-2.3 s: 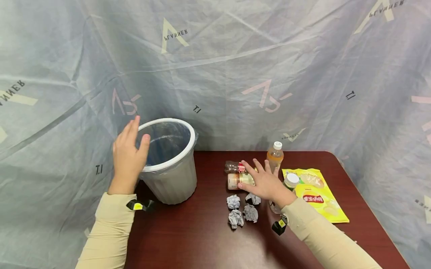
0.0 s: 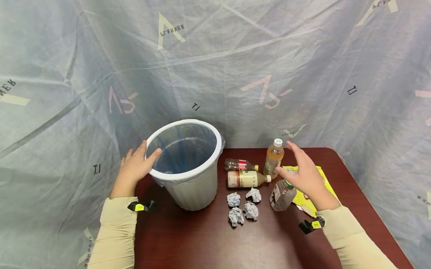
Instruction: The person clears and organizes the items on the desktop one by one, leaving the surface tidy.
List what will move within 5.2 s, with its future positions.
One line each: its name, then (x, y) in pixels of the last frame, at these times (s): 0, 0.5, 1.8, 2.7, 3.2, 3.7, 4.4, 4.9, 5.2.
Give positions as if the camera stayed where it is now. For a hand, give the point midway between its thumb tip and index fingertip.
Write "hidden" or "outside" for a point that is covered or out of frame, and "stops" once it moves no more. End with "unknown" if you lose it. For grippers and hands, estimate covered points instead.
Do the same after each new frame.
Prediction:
yellow Lay's chip bag: (317, 191) (317, 191) (317, 191) (311, 192) (312, 193) (312, 193) (314, 187) (319, 175) (319, 166)
right hand: (282, 155) (310, 156) (337, 176) (328, 188) (326, 191) (328, 191) (331, 181) (337, 167) (338, 163)

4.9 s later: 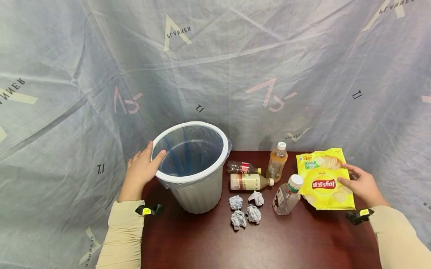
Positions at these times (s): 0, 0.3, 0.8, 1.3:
yellow Lay's chip bag: (324, 179) (324, 170) (322, 157) (317, 133)
right hand: (341, 171) (342, 168) (341, 154) (339, 130)

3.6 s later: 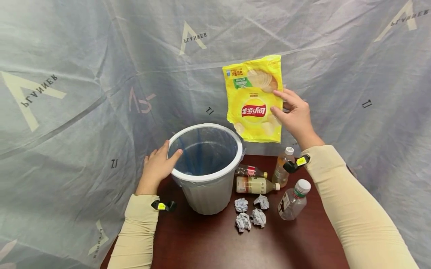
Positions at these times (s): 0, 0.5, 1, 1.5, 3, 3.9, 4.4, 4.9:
yellow Lay's chip bag: (255, 100) (229, 104) (210, 113) (203, 123) (201, 146) stops
right hand: (273, 99) (249, 102) (228, 112) (220, 121) (267, 113) (289, 138) (286, 156) (288, 151)

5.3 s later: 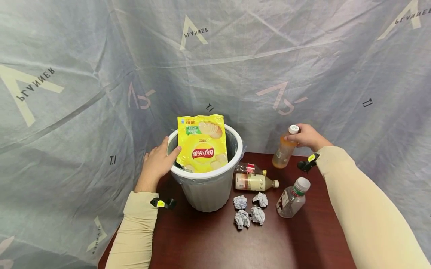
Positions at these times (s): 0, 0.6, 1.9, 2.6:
orange-labeled bottle with white cap: (286, 147) (273, 123) (225, 91) (212, 102)
right hand: (287, 136) (274, 112) (227, 81) (213, 90)

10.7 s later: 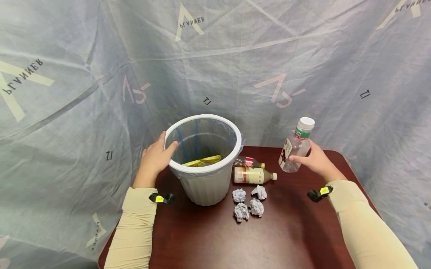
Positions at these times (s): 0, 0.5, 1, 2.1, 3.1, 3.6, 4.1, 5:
clear bottle with green neck band: (296, 148) (289, 132) (278, 118) (238, 105) (215, 143) hidden hidden hidden
right hand: (293, 149) (287, 133) (276, 120) (234, 108) (210, 114) (222, 107) (242, 107) (264, 131)

